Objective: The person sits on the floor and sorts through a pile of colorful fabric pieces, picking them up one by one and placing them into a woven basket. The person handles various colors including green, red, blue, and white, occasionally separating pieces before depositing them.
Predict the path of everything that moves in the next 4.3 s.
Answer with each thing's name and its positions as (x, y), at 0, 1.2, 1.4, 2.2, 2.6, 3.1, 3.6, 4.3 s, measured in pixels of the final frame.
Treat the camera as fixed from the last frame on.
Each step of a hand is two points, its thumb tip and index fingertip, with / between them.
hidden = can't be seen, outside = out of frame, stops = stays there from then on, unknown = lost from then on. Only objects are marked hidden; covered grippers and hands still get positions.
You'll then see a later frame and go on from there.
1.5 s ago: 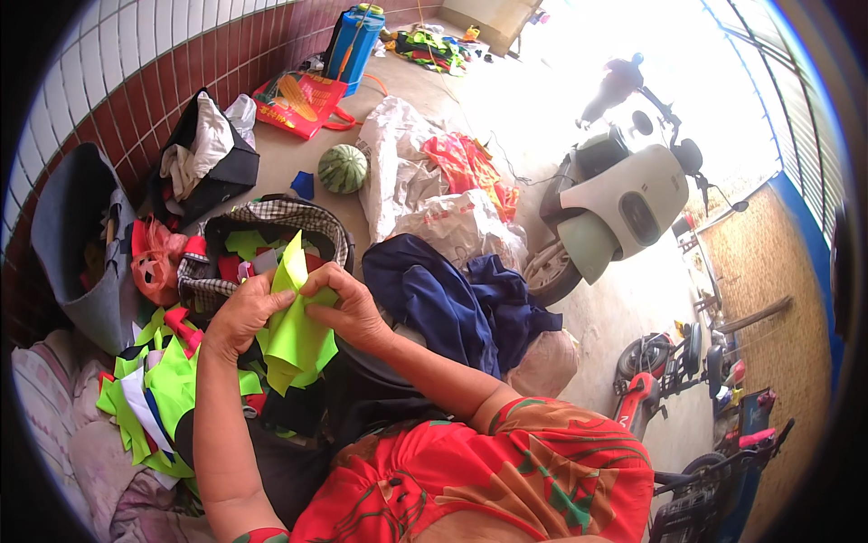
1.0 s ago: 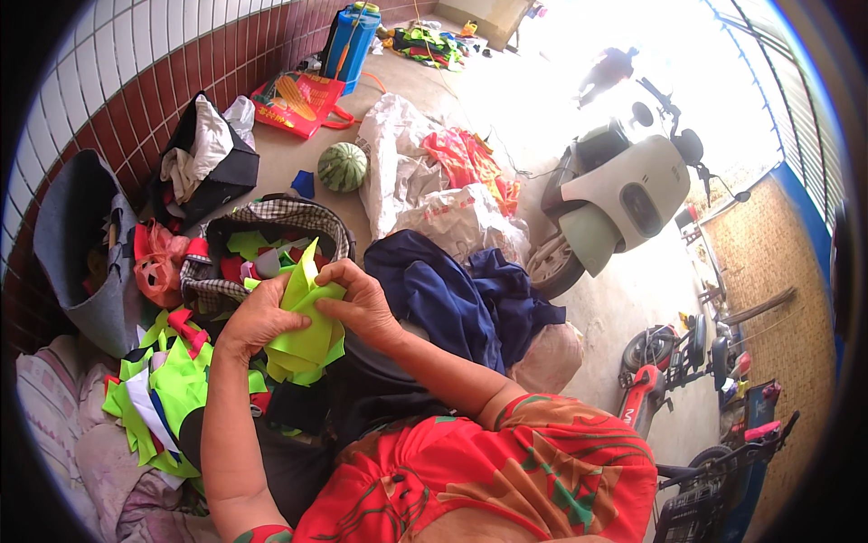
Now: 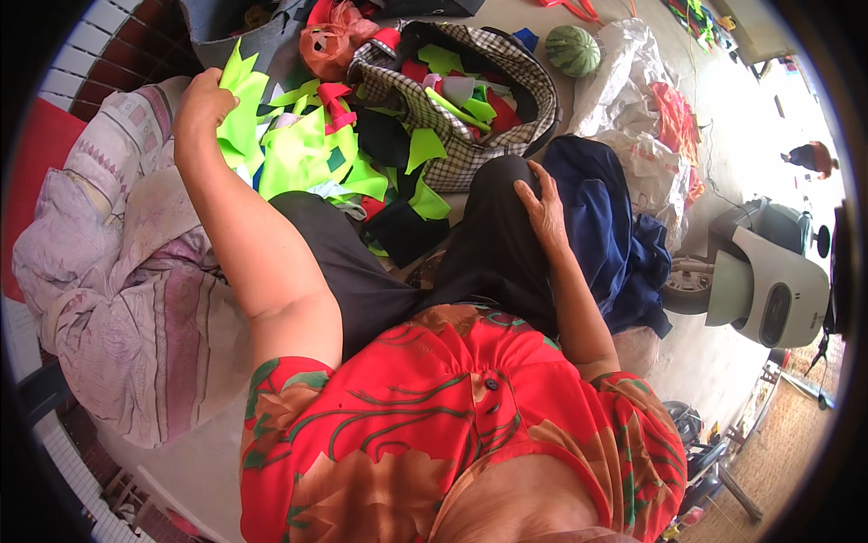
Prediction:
stack of neon green fabric pieces: (241, 111) (256, 154) stops
bunch of neon green and teal fabric pieces: hidden (466, 110) (454, 107) (457, 41) (444, 125) (423, 132) (458, 66) (443, 75)
white fabric piece: hidden (431, 52) (425, 47) outside (449, 53) (427, 39) (352, 24) (383, 21)
left hand: (233, 79)/(226, 67) (414, 100)/(402, 79) (424, 113)/(415, 93) (458, 84)/(418, 88) (442, 26)/(405, 78) (439, 17)/(439, 4) (333, 1)/(330, 5) (434, 41)/(421, 47)
right hand: (520, 184)/(533, 163) (475, 102)/(497, 97) (462, 100)/(473, 103) (544, 56)/(521, 41) (533, 69)/(502, 56) (494, 71)/(467, 53) (515, 69)/(501, 49) (485, 64)/(470, 54)

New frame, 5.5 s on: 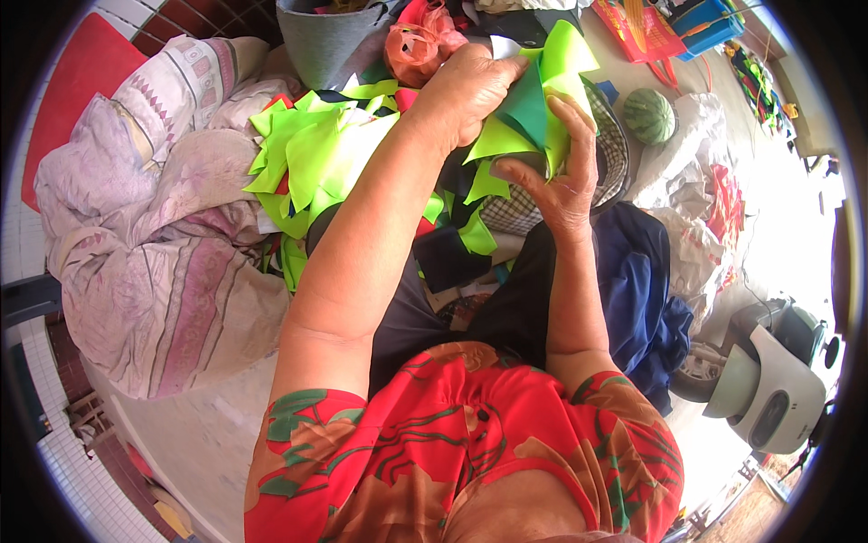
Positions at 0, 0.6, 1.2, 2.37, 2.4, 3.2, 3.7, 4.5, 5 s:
bunch of neon green and teal fabric pieces: (542, 106) (573, 128) (577, 126) (377, 75) (366, 72) (316, 124) stops
white fabric piece: (505, 49) (513, 130) (475, 88) hidden hidden hidden hidden hidden hidden
left hand: (533, 59)/(537, 71) (534, 74)/(511, 87) (466, 29)/(462, 38) (363, 33)/(364, 22) (354, 36)/(356, 25) (468, 65)/(464, 38) (468, 80)/(459, 53) (471, 89)/(461, 60) (480, 90)/(463, 63)
right hand: (505, 157)/(552, 101) (604, 124)/(589, 109) (626, 133)/(604, 115) (643, 141)/(633, 137) (644, 144)/(636, 140) (567, 140)/(570, 138) (552, 167)/(569, 145) (505, 147)/(514, 129) (517, 170)/(522, 171)

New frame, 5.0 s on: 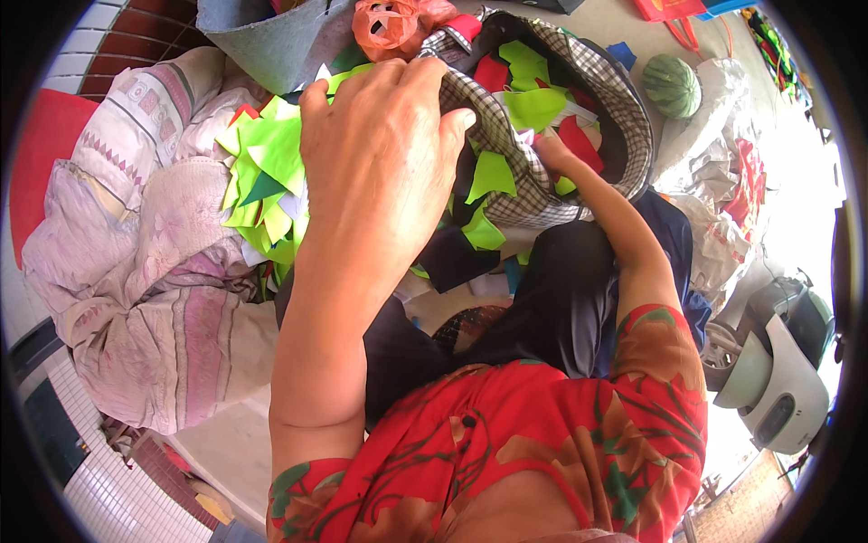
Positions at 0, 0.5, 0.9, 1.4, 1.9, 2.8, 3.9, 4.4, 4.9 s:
bunch of neon green and pink fabric pieces: (534, 113) (602, 140) (674, 161) (600, 376) (518, 506) (557, 272) (539, 407) (548, 386) (535, 308)
jagged orange-red fabric piece: hidden (555, 145) (570, 116) (504, 210) (481, 255) (503, 221) hidden (494, 245) (485, 219)
crimson fabric piece: hidden hidden hidden hidden hidden hidden (606, 135) (592, 129) (578, 123)
left hand: (465, 117)/(436, 75) (483, 107)/(463, 68) (508, 117)/(484, 73) (539, 97)/(484, 101) (515, 124)/(492, 126) outside (520, 107)/(522, 59) (504, 60)/(512, 47) (468, 21)/(485, 36)
right hand: (526, 151)/(530, 150) (607, 110)/(614, 92) (660, 107)/(665, 84) (587, 114)/(576, 79) (541, 150)/(543, 81) (594, 117)/(558, 84) (567, 137)/(567, 77) (577, 130)/(578, 84) (552, 108)/(530, 91)

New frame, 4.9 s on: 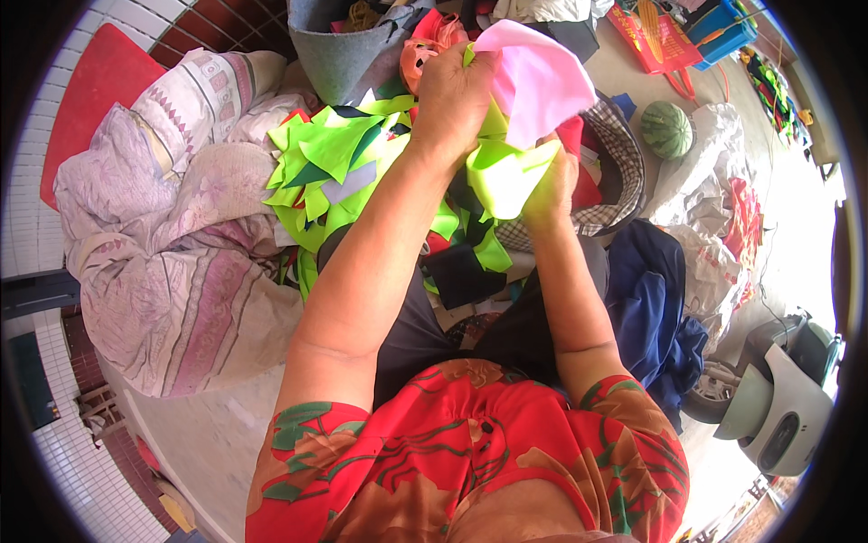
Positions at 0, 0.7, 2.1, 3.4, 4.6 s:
bunch of neon green and pink fabric pieces: (522, 115) (517, 105) (506, 82) (511, 131) (544, 163)
jagged orange-red fabric piece: (497, 198) (489, 172) (476, 200) stops
crimson fabric piece: (570, 133) (583, 122) (604, 122) (553, 143) (632, 132)
left hand: (493, 50)/(503, 62) (452, 27)/(460, 22) (493, 49)/(480, 54) (522, 52)/(536, 68) (562, 130)/(560, 136)
right hand: (550, 121)/(535, 110) (538, 129)/(531, 119) (597, 125)/(584, 132) (508, 155)/(531, 118) (636, 124)/(604, 126)

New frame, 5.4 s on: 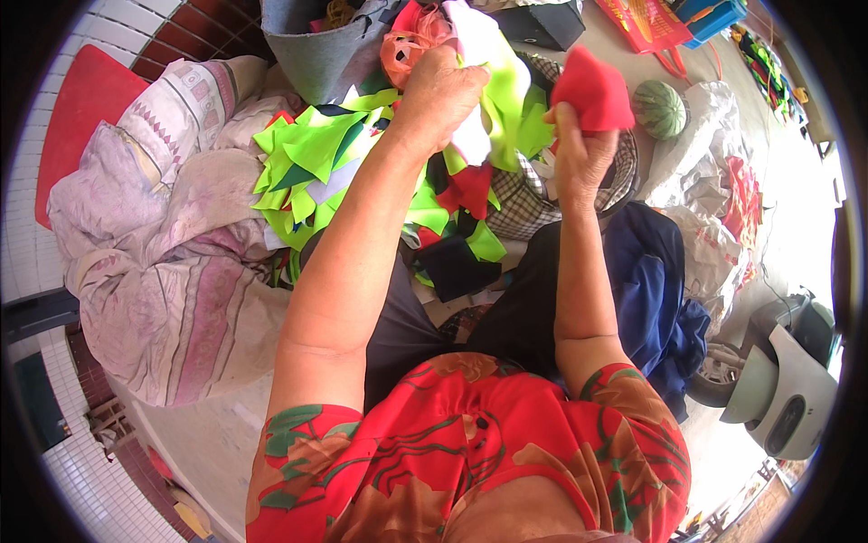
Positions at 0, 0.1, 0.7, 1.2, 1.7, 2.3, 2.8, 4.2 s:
bunch of neon green and pink fabric pieces: (488, 84) (493, 99) (452, 120) (343, 155) stops
crimson fabric piece: (593, 91) (548, 87) (489, 108) (357, 196) stops
folded bunch of neon green fabric: hidden hidden (530, 131) (530, 131) (530, 131) (530, 131) (530, 131) (574, 127)
left hand: (488, 73)/(485, 71) (507, 76)/(502, 70) (467, 60)/(460, 35) (356, 75)/(329, 41) (471, 108)/(458, 91) (513, 189)/(505, 169) (500, 215)/(506, 190) (516, 203)/(515, 183)
right hand: (563, 103)/(571, 89) (519, 123)/(535, 97) (521, 113)/(534, 67) (604, 114)/(603, 107) (597, 124)/(597, 118) (543, 144)/(552, 131) (533, 152)/(540, 103) (590, 129)/(582, 122)

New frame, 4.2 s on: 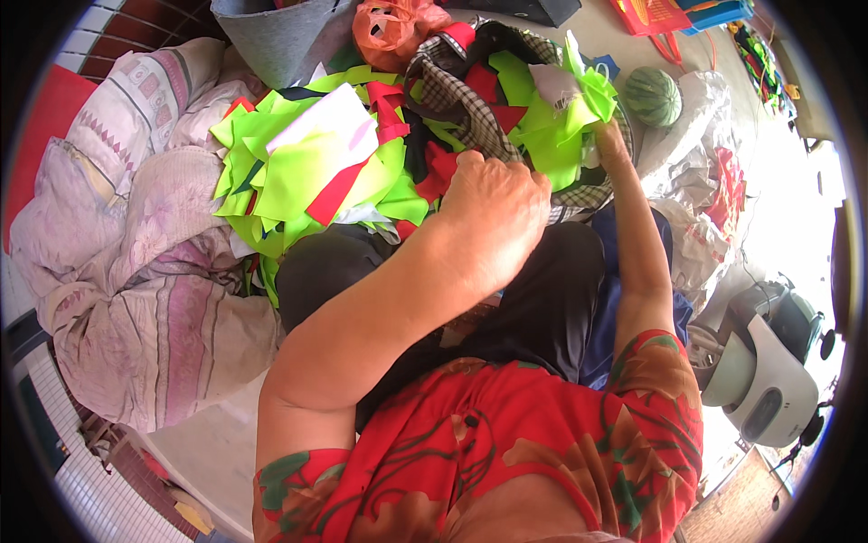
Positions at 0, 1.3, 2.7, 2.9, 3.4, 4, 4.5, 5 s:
folded bunch of neon green fabric: (570, 115) (644, 113) (591, 133) (592, 132) (544, 134) (538, 108) (522, 129) (528, 128)
pale blue-white face mask: (553, 86) (561, 105) (512, 97) (491, 49) (516, 84) (507, 41) (499, 24) (527, 50)
left hand: (518, 219)/(519, 198) (514, 147)/(506, 111) (470, 101)/(479, 79) (433, 66)/(440, 38) (498, 89)/(483, 62) (501, 112)/(499, 100) (503, 106)/(504, 95) (514, 118)/(501, 101)
right hand: (586, 118)/(577, 110) (652, 120)/(644, 93) (607, 121)/(594, 83) (613, 122)/(601, 85) (533, 112)/(549, 90) (530, 121)/(546, 79) (563, 125)/(547, 83) (539, 128)/(562, 86)

